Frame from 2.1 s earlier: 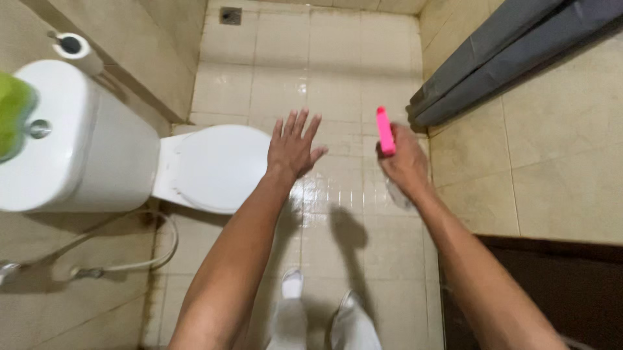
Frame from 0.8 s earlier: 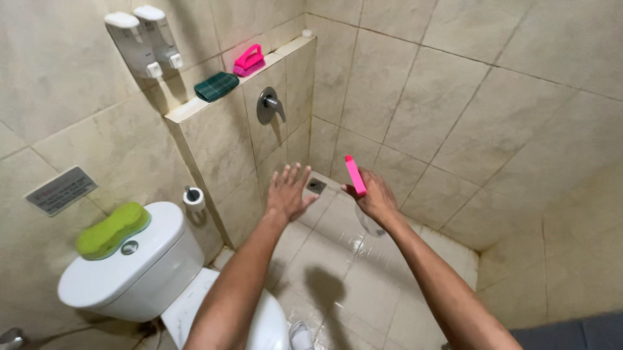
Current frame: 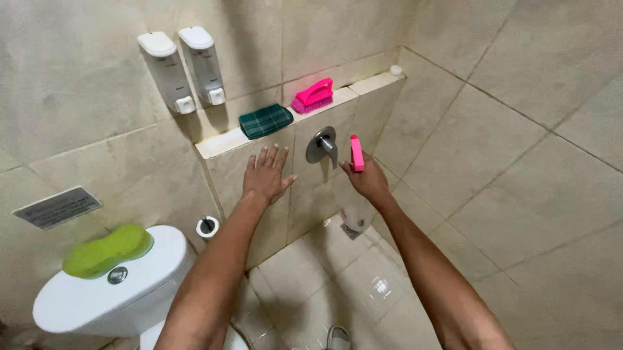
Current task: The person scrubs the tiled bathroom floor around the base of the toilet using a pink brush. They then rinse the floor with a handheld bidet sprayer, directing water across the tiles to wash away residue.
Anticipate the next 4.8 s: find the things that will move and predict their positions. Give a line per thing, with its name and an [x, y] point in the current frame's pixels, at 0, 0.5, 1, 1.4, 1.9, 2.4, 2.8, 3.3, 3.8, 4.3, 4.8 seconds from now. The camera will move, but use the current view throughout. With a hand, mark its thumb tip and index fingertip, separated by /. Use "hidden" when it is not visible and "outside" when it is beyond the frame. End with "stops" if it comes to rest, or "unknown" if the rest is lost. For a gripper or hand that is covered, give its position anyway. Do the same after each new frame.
clear spray bottle with pink trigger: [355, 190] [346, 151] [329, 131] [314, 118] [308, 124] [308, 128] stops
left hand: [296, 177]/[286, 148] [287, 162]/[274, 138] [291, 154]/[278, 129] [290, 153]/[279, 128] [288, 148]/[278, 122] [287, 145]/[276, 120] [286, 145]/[273, 121] [279, 150]/[269, 126] [224, 184]/[201, 164] [157, 263]/[133, 255] [110, 304]/[69, 290]
right hand: [341, 163]/[354, 161] [327, 130]/[335, 120] [313, 112]/[321, 110] [303, 100]/[317, 94] [297, 109]/[319, 102] [295, 115]/[322, 106] [291, 126]/[322, 106] [281, 143]/[294, 109] [238, 176]/[238, 145] [166, 250]/[158, 222] [118, 288]/[111, 256]

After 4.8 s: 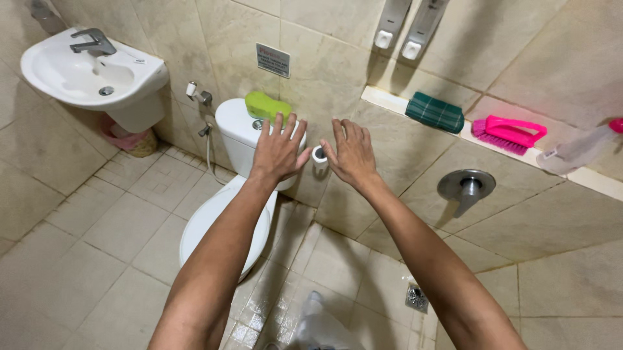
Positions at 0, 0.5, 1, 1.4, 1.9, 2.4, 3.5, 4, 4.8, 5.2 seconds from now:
pink scrub brush: [508, 134] [508, 134] [508, 134] [508, 134] [546, 146] [531, 166] [359, 215] [344, 232] [339, 241] [335, 257]
left hand: [311, 150]/[303, 120] [265, 121]/[256, 89] [256, 116]/[250, 89] [309, 117]/[308, 89] [398, 144]/[405, 116] [406, 153]/[416, 127] [331, 199]/[331, 175] [326, 233]/[324, 206] [329, 257]/[327, 235] [330, 263]/[324, 247]
right hand: [323, 144]/[336, 120] [287, 114]/[296, 92] [286, 113]/[293, 94] [353, 115]/[363, 98] [524, 145]/[527, 130] [534, 167]/[529, 159] [362, 214]/[367, 204] [343, 236]/[343, 223] [339, 249]/[340, 240] [335, 259]/[337, 254]

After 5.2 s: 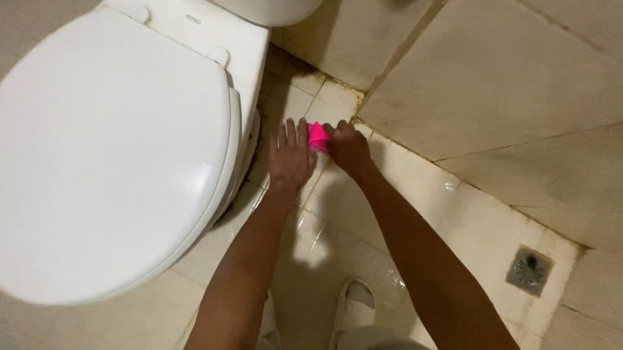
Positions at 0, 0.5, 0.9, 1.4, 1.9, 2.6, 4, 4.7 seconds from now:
pink scrub brush: [320, 138] [317, 144] [322, 145] [325, 107] [325, 129] [319, 150] [353, 114] [329, 153]
left hand: [312, 150]/[301, 119] [304, 153]/[301, 130] [306, 154]/[296, 132] [308, 151]/[297, 130] [309, 149]/[300, 125] [306, 156]/[300, 131] [317, 162]/[311, 136] [321, 164]/[316, 136]
right hand: [324, 141]/[328, 132] [322, 149]/[321, 135] [323, 156]/[326, 130] [326, 116]/[334, 96] [328, 140]/[334, 114] [323, 161]/[324, 134] [354, 124]/[364, 105] [335, 153]/[336, 136]

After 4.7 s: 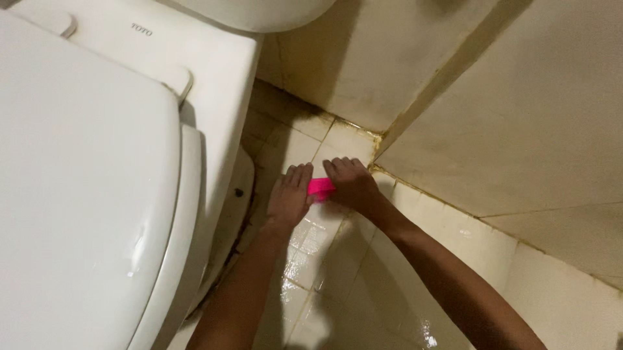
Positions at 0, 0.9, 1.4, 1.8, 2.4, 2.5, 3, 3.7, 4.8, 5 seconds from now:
pink scrub brush: [321, 189] [302, 159] [295, 175] [293, 142] [289, 203] [287, 204] [292, 164] hidden [303, 184] [304, 178]
left hand: [312, 198]/[306, 167] [292, 164]/[289, 149] [289, 182]/[282, 165] [269, 172]/[275, 152] [273, 235]/[275, 210] [274, 228]/[277, 208] [298, 165]/[294, 161] [307, 186]/[305, 184] [293, 187]/[288, 176] [295, 177]/[290, 165]
right hand: [328, 187]/[329, 168] [306, 169]/[306, 150] [304, 178]/[296, 163] [300, 147]/[295, 130] [300, 208]/[292, 189] [297, 213]/[292, 193] [311, 164]/[302, 148] [318, 184]/[310, 167] [303, 195]/[300, 176] [305, 186]/[302, 165]

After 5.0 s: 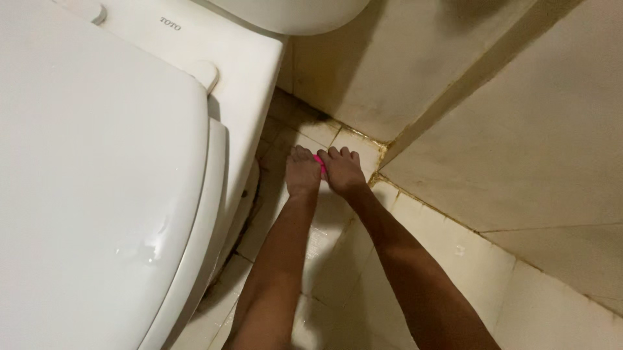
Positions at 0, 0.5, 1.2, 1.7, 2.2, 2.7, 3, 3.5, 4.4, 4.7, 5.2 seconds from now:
pink scrub brush: [320, 166] [315, 184] [321, 188] [336, 136] [307, 154] [333, 138] [329, 105] [314, 132] [359, 158] [331, 185] [288, 181]
left hand: [311, 166]/[307, 154] [304, 184]/[302, 179] [307, 185]/[305, 178] [325, 134]/[324, 121] [298, 158]/[295, 142] [319, 140]/[317, 126] [317, 110]/[316, 97] [300, 147]/[295, 128] [343, 160]/[343, 149] [318, 185]/[315, 174] [280, 187]/[277, 171]
right hand: [321, 174]/[319, 153] [313, 187]/[310, 167] [318, 194]/[314, 172] [336, 148]/[335, 122] [311, 166]/[308, 136] [337, 146]/[333, 123] [332, 112]/[329, 89] [316, 142]/[315, 120] [363, 168]/[358, 144] [337, 196]/[331, 170] [292, 195]/[289, 170]

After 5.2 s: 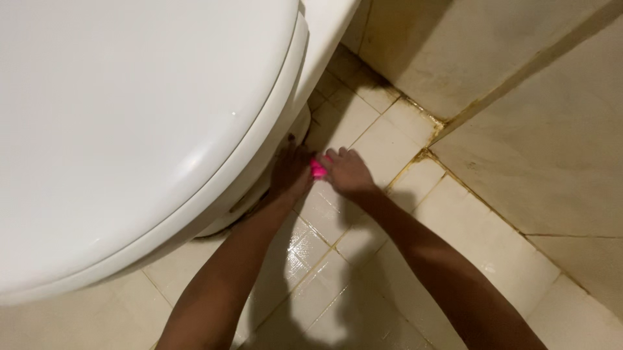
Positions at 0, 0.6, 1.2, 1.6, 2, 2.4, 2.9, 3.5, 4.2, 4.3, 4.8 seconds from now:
pink scrub brush: [318, 168] [342, 148] [345, 216] [365, 184] [351, 216] [293, 266] [280, 286] [319, 240] [285, 286] [291, 284] [324, 232]
left hand: [310, 173]/[310, 157] [331, 153]/[331, 141] [328, 215]/[329, 203] [353, 177]/[352, 169] [339, 217]/[339, 211] [285, 273]/[291, 264] [261, 281]/[279, 262] [300, 238]/[317, 214] [268, 283]/[282, 262] [279, 280]/[292, 259] [312, 241]/[326, 213]
right hand: [320, 181]/[321, 157] [342, 159]/[343, 132] [354, 223]/[347, 206] [367, 194]/[369, 168] [355, 231]/[353, 206] [295, 280]/[300, 262] [290, 304]/[285, 277] [328, 251]/[327, 225] [299, 298]/[294, 272] [306, 293]/[302, 270] [329, 246]/[337, 215]

